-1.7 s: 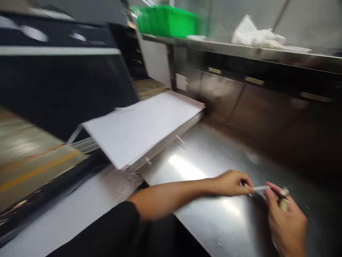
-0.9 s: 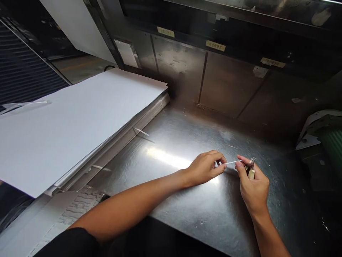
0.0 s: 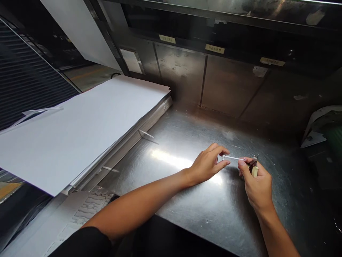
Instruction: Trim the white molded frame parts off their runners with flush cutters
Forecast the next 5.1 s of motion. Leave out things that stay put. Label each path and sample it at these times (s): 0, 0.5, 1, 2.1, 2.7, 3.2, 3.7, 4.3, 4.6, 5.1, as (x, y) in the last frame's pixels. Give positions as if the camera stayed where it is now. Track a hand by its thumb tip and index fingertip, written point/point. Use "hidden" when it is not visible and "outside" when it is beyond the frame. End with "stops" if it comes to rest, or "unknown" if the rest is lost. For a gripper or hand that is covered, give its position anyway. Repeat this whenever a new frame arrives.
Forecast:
flush cutters with pale yellow handles: (254, 164) (257, 164) stops
left hand: (230, 163)/(228, 156) (229, 164)/(228, 148) (230, 165)/(230, 152) (230, 166)/(230, 153) (235, 171)/(232, 154) (232, 168)/(231, 154) (236, 166)/(230, 154) (233, 168)/(231, 156) stops
right hand: (239, 159)/(240, 161) (243, 159)/(243, 161) (243, 158)/(242, 160) (241, 160)/(243, 163) (244, 159)/(245, 163) (246, 159)/(245, 162) (248, 158)/(246, 162) (247, 159)/(244, 162) stops

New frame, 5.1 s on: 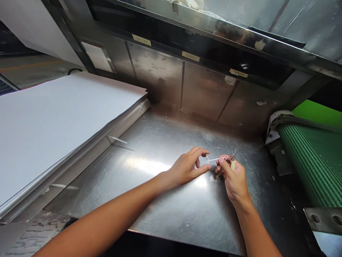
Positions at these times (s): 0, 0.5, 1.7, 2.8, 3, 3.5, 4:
white plastic runner: (212, 160) (215, 166) (215, 167) (212, 162) stops

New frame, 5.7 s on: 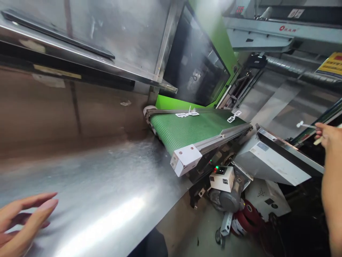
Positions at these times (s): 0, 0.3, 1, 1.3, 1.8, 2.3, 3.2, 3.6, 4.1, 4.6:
flush cutters with pale yellow handles: hidden (283, 122) (216, 143) (174, 156) (67, 190) (116, 159) (106, 162) (108, 162) (123, 158) (123, 159)
pair of white molded frames on runner: (188, 114) (188, 114) (174, 115) (166, 115) (36, 190) (36, 185) (43, 194) (30, 200) (43, 200) (47, 202)

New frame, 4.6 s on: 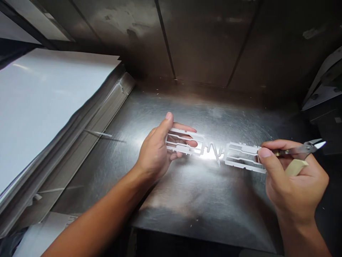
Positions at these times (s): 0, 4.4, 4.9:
pair of white molded frames on runner: (214, 151) (225, 137) (222, 140)
left hand: (178, 107)/(192, 132) (174, 104)/(210, 115) (181, 112)/(199, 130)

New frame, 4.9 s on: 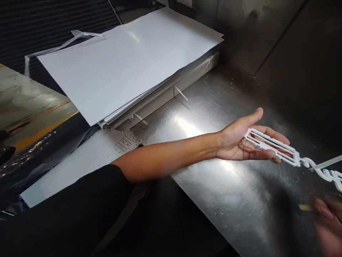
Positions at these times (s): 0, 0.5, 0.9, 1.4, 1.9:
flush cutters with pale yellow handles: hidden (296, 198) outside hidden hidden
pair of white molded frames on runner: (315, 167) (298, 158) (301, 165) (307, 165) (296, 153)
left hand: (263, 114)/(294, 142) (280, 91)/(299, 140) (315, 110)/(305, 151) (296, 91)/(304, 151) (258, 93)/(277, 121)

